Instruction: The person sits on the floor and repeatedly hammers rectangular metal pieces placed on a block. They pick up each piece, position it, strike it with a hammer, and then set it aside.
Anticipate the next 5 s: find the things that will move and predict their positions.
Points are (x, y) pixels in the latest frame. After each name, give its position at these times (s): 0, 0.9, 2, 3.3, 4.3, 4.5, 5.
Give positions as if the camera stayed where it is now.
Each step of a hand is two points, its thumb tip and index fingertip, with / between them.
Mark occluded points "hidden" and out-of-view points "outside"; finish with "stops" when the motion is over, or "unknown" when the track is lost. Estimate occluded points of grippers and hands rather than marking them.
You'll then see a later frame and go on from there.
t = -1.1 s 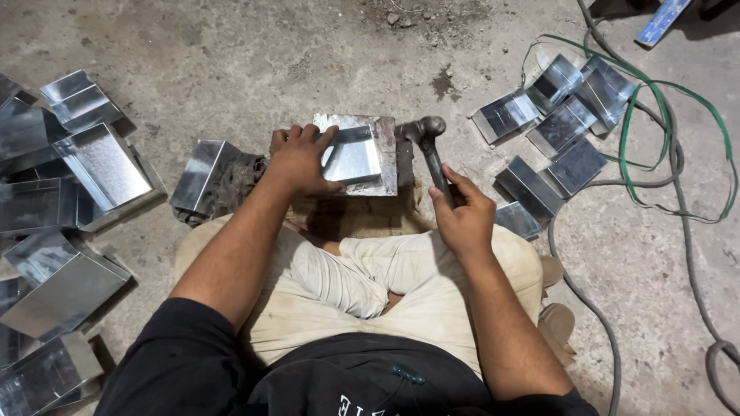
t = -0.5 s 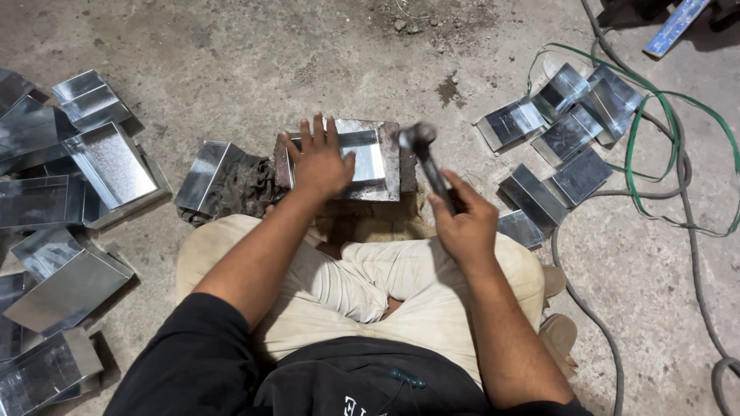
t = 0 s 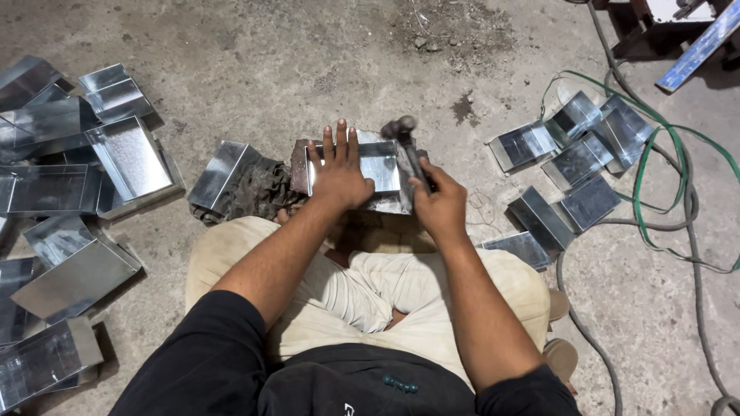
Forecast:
ball-peen hammer: (415, 163) (524, 118) (459, 211) (628, 153) (460, 202) (454, 199) (437, 196)
folded sheet-metal tray: (356, 169) (398, 164) (363, 169) (394, 166) (357, 163) (354, 166) (350, 167)
left hand: (366, 181)/(348, 128) (370, 168)/(364, 137) (361, 172)/(368, 126) (367, 165)/(361, 138) (358, 150)/(359, 131) (376, 169)/(360, 131) (379, 175)/(362, 137)
right hand: (412, 178)/(419, 159) (507, 147)/(530, 126) (447, 219)/(459, 203) (601, 126)/(598, 124) (447, 221)/(463, 196) (452, 226)/(463, 202) (437, 214)/(442, 192)

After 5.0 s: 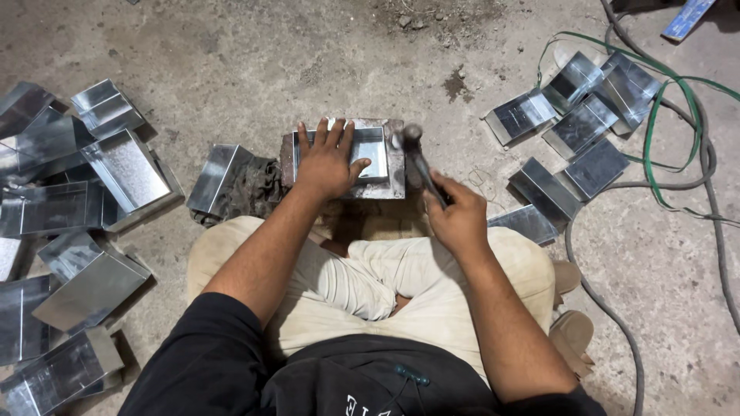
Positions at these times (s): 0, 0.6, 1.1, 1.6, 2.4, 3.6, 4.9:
ball-peen hammer: (425, 176) (423, 181) (416, 191) (421, 184) (423, 184) (413, 180) (461, 130)
folded sheet-metal tray: (343, 154) (352, 157) (591, 101) (577, 108) (556, 118) stops
folded sheet-metal tray: (92, 294) (92, 294) (92, 294) (92, 294) (136, 271) (329, 141) (348, 131)
left hand: (368, 159)/(348, 121) (342, 188)/(343, 128) (541, 120)/(585, 22) (194, 194)/(179, 184) (147, 282)/(140, 265) (350, 181)/(346, 115) (338, 139)/(333, 109)
right hand: (427, 194)/(430, 171) (414, 193)/(425, 179) (403, 185)/(413, 168) (430, 167)/(435, 169) (426, 171)/(439, 161) (405, 193)/(411, 173) (451, 150)/(465, 111)

